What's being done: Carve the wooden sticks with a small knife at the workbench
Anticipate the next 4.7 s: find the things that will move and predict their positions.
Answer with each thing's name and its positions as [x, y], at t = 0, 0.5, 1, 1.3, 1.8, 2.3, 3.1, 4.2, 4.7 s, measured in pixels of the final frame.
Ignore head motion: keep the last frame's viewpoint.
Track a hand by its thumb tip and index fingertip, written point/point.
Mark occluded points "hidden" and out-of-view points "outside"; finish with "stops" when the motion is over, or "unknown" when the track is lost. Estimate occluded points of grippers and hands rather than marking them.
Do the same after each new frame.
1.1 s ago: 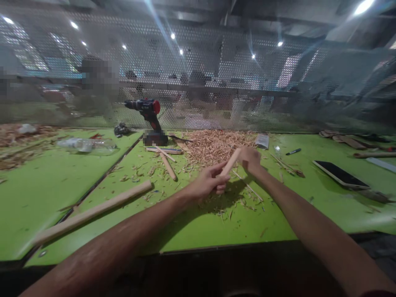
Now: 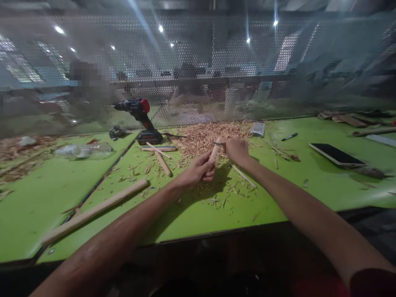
short flat wooden stick: [212, 158] [208, 152] [207, 151] [216, 154] [197, 156] [191, 158] [192, 165] stops
small carving knife: [221, 144] [213, 151] [226, 146] [232, 143] [224, 145] [217, 146] [213, 152] [212, 157] [220, 145]
left hand: [215, 162]/[219, 152] [212, 157]/[213, 153] [213, 157]/[216, 148] [215, 164]/[220, 149] [201, 147]/[203, 148] [202, 145]/[199, 149] [204, 146]/[205, 154] [208, 160]/[205, 162] [205, 155]/[202, 158]
right hand: [227, 144]/[229, 146] [216, 151]/[219, 153] unknown

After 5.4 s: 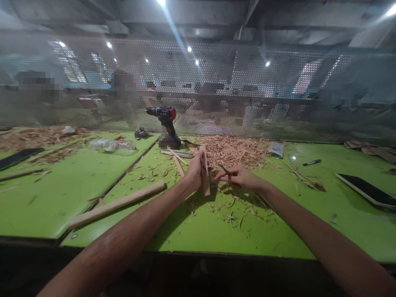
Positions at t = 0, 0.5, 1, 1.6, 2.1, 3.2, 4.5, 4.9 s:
short flat wooden stick: [205, 171] [212, 167] [220, 154] [223, 162] [228, 161] [208, 196] stops
small carving knife: [226, 171] [225, 175] [241, 151] [235, 150] [241, 144] [227, 217] [229, 212] [230, 212]
left hand: [203, 149]/[208, 157] [201, 148]/[202, 151] [205, 155]/[208, 154] [223, 180]/[225, 171] [230, 173]/[221, 176] [218, 184]/[211, 190] stops
right hand: [221, 179]/[216, 181] [224, 184]/[220, 187] [238, 158]/[234, 153] [235, 158]/[226, 153] [242, 151]/[235, 146] [231, 204]/[233, 210] [232, 210]/[238, 214] [234, 209]/[242, 216]

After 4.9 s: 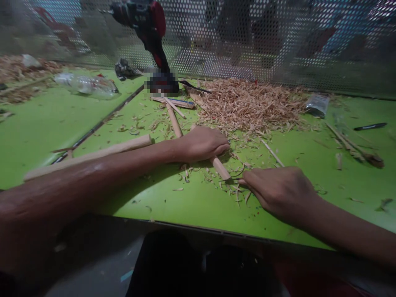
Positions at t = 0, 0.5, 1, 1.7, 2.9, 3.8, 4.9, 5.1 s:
right hand: [245, 180]/[254, 188] [244, 181]/[253, 188] [250, 180]/[250, 189] [244, 179]/[252, 186] [244, 180]/[249, 184] [247, 180]/[248, 185] [242, 180]/[249, 184] [236, 181]/[244, 181]

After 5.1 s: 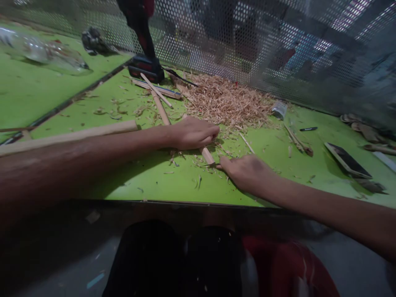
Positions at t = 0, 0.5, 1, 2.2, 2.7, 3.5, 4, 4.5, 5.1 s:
short flat wooden stick: [202, 144] [202, 145] [200, 144] [202, 143] [196, 143] [195, 140] stops
small carving knife: [218, 166] [223, 166] [219, 166] [225, 166] [229, 160] [214, 158] [213, 158] [210, 159] [209, 160]
left hand: [211, 138]/[209, 141] [210, 139]/[209, 141] [211, 139]/[208, 141] [211, 139]/[209, 141] [209, 134]/[205, 136] [209, 131]/[208, 135] stops
right hand: [219, 166]/[225, 167] [224, 166]/[230, 168] [223, 166]/[228, 168] [228, 166]/[233, 168] [229, 158]/[240, 163] [217, 158]/[222, 164] [217, 159]/[223, 166] [215, 159]/[221, 163] [214, 160]/[220, 165]

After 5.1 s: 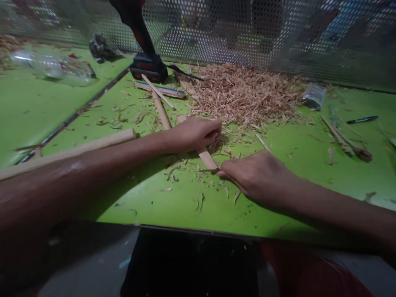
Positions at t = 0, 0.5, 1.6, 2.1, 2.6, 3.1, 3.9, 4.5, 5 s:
short flat wooden stick: [199, 146] [200, 146] [198, 145] [198, 144] [197, 145] [198, 145] [200, 146] [208, 147] [202, 150]
small carving knife: [216, 171] [221, 169] [220, 171] [223, 171] [213, 171] [223, 170] [233, 155] [222, 176] [227, 178]
left hand: [215, 134]/[216, 137] [215, 133]/[215, 135] [214, 133]/[213, 136] [215, 131]/[215, 134] [215, 132]/[215, 134] [214, 132]/[215, 133] [219, 132]/[212, 138] [233, 141]/[218, 148] [229, 145]/[215, 152]
right hand: [221, 172]/[230, 176] [225, 170]/[239, 175] [225, 171]/[232, 173] [227, 171]/[236, 174] [222, 170]/[223, 168] [228, 169]/[237, 172] [235, 158]/[237, 163] [223, 172]/[228, 174] [234, 171]/[233, 175]

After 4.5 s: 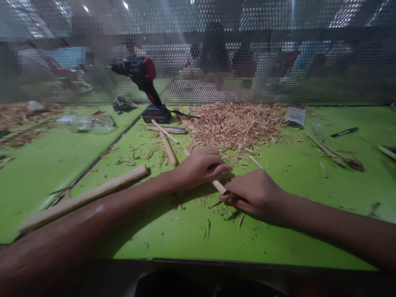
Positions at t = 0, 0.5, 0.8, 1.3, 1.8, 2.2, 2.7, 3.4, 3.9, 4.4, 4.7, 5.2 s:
short flat wooden stick: [207, 173] [203, 176] [202, 176] [198, 176] [201, 175] [198, 175] stops
small carving knife: [223, 199] [228, 200] [223, 205] [219, 204] [222, 201] [220, 203] [214, 205] [216, 205] [214, 206] [209, 207] [213, 205] [214, 205]
left hand: [228, 165]/[216, 173] [226, 169]/[214, 177] [224, 171]/[216, 177] [223, 173]/[211, 180] [228, 175]/[212, 182] [222, 175]/[206, 182] [210, 175]/[202, 178] [207, 176]/[203, 181] [207, 173]/[203, 178] [207, 174]/[204, 179] [208, 175]/[204, 181] [207, 174]/[203, 176]
right hand: [223, 195]/[229, 196] [233, 193]/[234, 197] [227, 201]/[233, 201] [225, 197]/[226, 199] [227, 196]/[232, 198] [228, 194]/[230, 199] [224, 197]/[227, 201] [230, 193]/[231, 202] [230, 194]/[227, 202] [227, 199]/[221, 203] [230, 195]/[225, 200] [228, 197]/[224, 204]

